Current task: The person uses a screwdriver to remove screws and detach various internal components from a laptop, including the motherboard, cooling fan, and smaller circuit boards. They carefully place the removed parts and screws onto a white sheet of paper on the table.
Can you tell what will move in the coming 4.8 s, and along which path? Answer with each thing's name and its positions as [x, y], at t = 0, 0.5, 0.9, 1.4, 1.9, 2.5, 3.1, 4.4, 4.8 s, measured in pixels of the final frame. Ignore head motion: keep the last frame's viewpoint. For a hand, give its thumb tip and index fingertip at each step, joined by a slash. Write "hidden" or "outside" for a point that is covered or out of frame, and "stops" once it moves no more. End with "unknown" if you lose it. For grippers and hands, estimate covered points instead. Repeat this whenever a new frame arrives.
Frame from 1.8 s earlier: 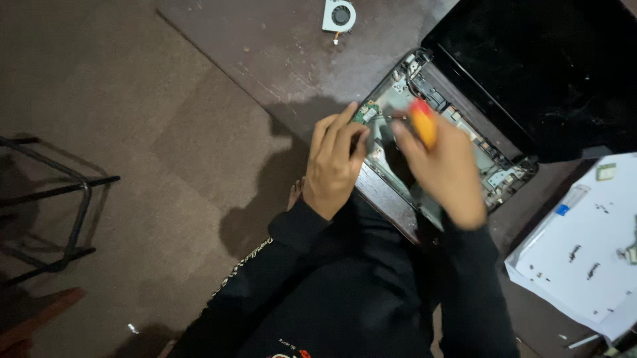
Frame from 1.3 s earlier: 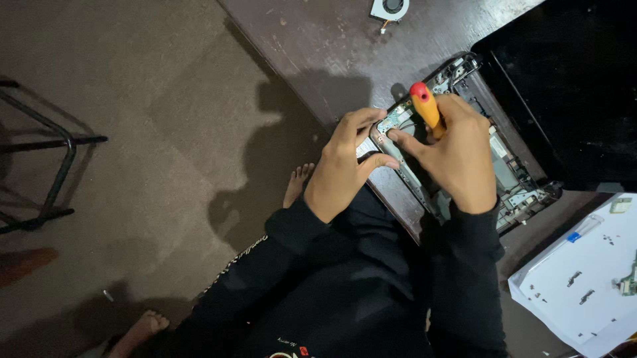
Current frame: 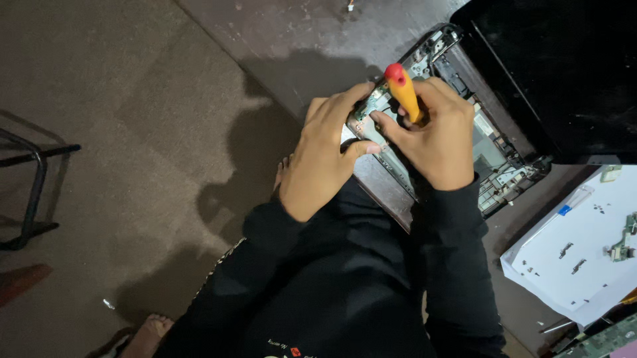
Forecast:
yellow screwdriver with red cap: [407, 100] [420, 97] [421, 97] [424, 94] [422, 96] [420, 97] [429, 91] [478, 83] [468, 84]
small green rectangular circuit board: [375, 99] [383, 103] [380, 101] [380, 99] [381, 100] [379, 102] [383, 97] [426, 76] [416, 82]
left hand: [385, 153]/[372, 83] [370, 102]/[375, 106] [369, 116]/[369, 117] [362, 107]/[367, 114] [384, 108]/[371, 97] [386, 104]/[374, 103] [383, 97]/[376, 100] [362, 123]/[356, 106] [389, 108]/[388, 82]
right hand: [377, 114]/[399, 96] [406, 100]/[400, 95] [397, 96]/[399, 97] [396, 93]/[399, 99] [393, 95]/[402, 95] [398, 97]/[401, 95] [406, 91]/[405, 87] [459, 74]/[462, 78] [448, 78]/[452, 80]

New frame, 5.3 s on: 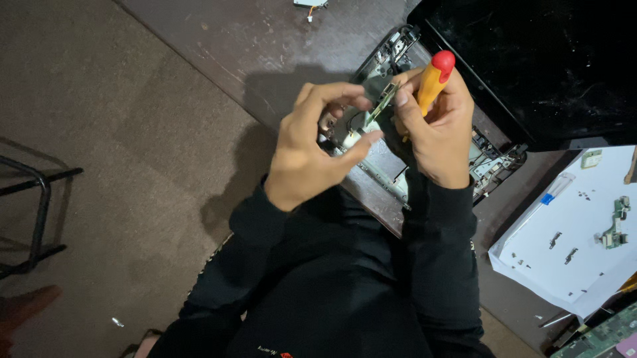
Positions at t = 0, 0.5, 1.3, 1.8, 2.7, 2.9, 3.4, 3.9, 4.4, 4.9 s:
yellow screwdriver with red cap: [426, 96] [446, 119] [458, 114] [465, 121] [423, 125] [418, 121] [386, 112] [367, 110] [368, 102] [371, 101]
small green rectangular circuit board: [383, 102] [396, 129] [402, 127] [403, 128] [362, 99] [361, 98] [352, 108] [334, 110] [338, 108] [340, 106]
left hand: [378, 134]/[362, 92] [369, 138]/[379, 149] [388, 137]/[380, 133] [385, 137]/[382, 133] [356, 128]/[350, 117] [351, 122]/[349, 116] [339, 121]/[340, 116] [337, 126]/[321, 103] [331, 123]/[330, 121] [330, 124]/[327, 94]
right hand: [397, 87]/[405, 88] [401, 135]/[416, 121] [412, 125]/[429, 112] [420, 128]/[434, 115] [355, 128]/[384, 69] [347, 122]/[377, 72] [354, 118]/[367, 93] [346, 114]/[361, 94] [350, 110]/[362, 87] [346, 113]/[361, 88]

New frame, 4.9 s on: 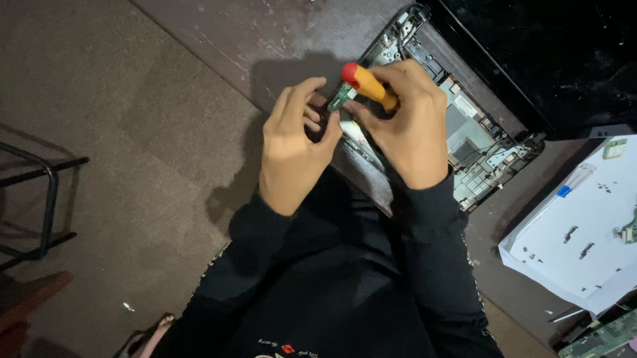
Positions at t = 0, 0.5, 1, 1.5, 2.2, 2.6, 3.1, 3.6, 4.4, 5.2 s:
yellow screwdriver with red cap: [375, 91] [379, 86] [524, 62] [490, 229] [504, 231] outside [608, 353] outside outside outside
small green rectangular circuit board: [341, 96] [346, 90] [345, 93] [360, 80] [360, 100] stops
left hand: [331, 116]/[327, 84] [335, 106]/[329, 107] [353, 90]/[350, 78] [357, 92]/[346, 82] [462, 156]/[479, 149] [447, 172]/[471, 168] [450, 161]/[460, 176] [481, 190]/[511, 157] [484, 177]/[488, 171] [480, 175]/[479, 167]
right hand: [349, 104]/[364, 77] [365, 85]/[376, 98] [491, 60]/[494, 38] [514, 221]/[457, 227] [501, 233]/[467, 216] outside/[621, 355] outside/[596, 329] outside/[613, 342] outside [621, 169]/outside

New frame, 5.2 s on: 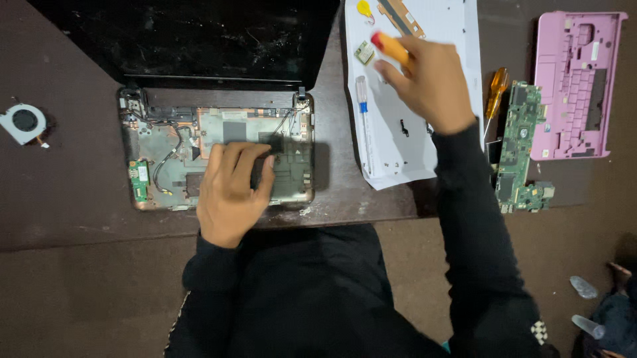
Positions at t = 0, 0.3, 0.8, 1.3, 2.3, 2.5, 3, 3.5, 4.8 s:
yellow screwdriver with red cap: [398, 54] [388, 33] [484, 70] [473, 80] [332, 219] [347, 197] [331, 179] stops
left hand: [268, 159]/[266, 152] [265, 162]/[259, 153] [266, 159]/[262, 150] [269, 161]/[267, 150] [256, 166]/[256, 163] [261, 164]/[259, 163] [265, 186]/[267, 186] [258, 211]/[254, 206] [210, 146]/[183, 144]
right hand: [376, 64]/[391, 56] [364, 60]/[393, 52] [454, 90]/[471, 68] [446, 98]/[465, 95] [331, 237]/[313, 220] [333, 217]/[333, 179] [313, 212]/[315, 178] [296, 219]/[291, 209] [303, 214]/[295, 205]

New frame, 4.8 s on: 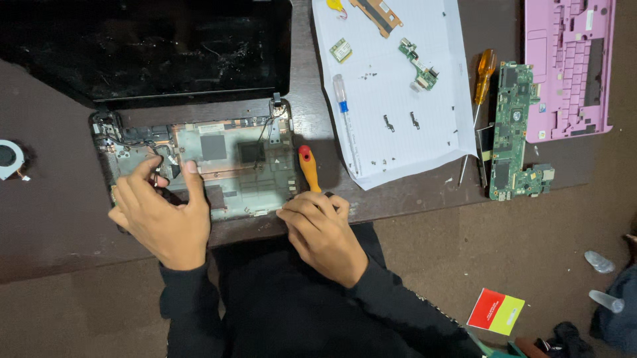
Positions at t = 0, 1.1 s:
left hand: [186, 163]/[159, 163] [165, 178]/[157, 174]
right hand: [289, 222]/[279, 214] [413, 81]/[424, 62]

